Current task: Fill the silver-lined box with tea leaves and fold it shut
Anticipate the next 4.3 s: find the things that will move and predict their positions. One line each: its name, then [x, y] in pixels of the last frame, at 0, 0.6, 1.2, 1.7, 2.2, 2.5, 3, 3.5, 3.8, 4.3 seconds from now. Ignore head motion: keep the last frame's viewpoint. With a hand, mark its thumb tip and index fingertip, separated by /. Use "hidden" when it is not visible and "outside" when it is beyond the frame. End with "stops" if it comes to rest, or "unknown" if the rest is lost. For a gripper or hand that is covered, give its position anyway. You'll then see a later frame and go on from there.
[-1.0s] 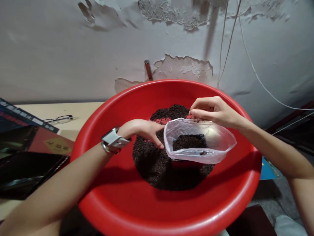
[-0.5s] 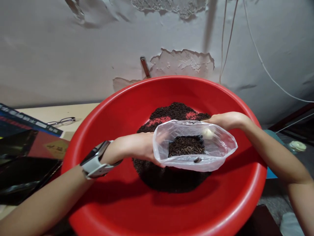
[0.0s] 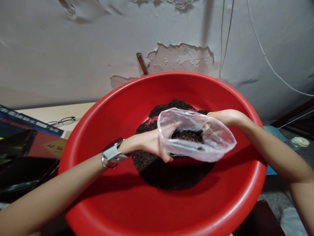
clear plastic liner bag: [194, 135] [194, 128] [188, 129] [182, 134] [183, 131] [184, 137] [196, 140] [195, 141] [192, 141] hidden
shiny metal tin lid: [209, 128] [209, 128] [209, 128] [209, 128] [209, 128] [209, 128] [210, 127] [199, 118] [194, 102] [183, 141]
left hand: [170, 159]/[183, 123] [173, 153]/[183, 119] [169, 157]/[183, 120] [191, 150]/[193, 126] [188, 129]/[188, 128] [186, 136]/[183, 124] [198, 137]/[199, 137] [202, 135]/[194, 137] [196, 135]/[198, 134] [171, 114]/[165, 123]
right hand: [202, 133]/[202, 130] [205, 112]/[202, 107] [206, 118]/[203, 115] [185, 122]/[186, 122] [190, 130]/[171, 131] [187, 131]/[193, 136] [207, 112]/[210, 119] [206, 122]/[206, 121] [196, 102]/[192, 99] [185, 142]/[181, 140]

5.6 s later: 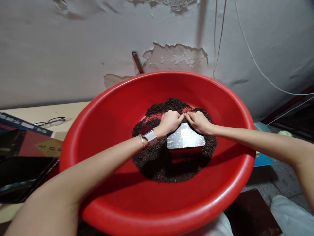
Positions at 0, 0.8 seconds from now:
left hand: [184, 114]/[179, 123] [178, 110]/[180, 119]

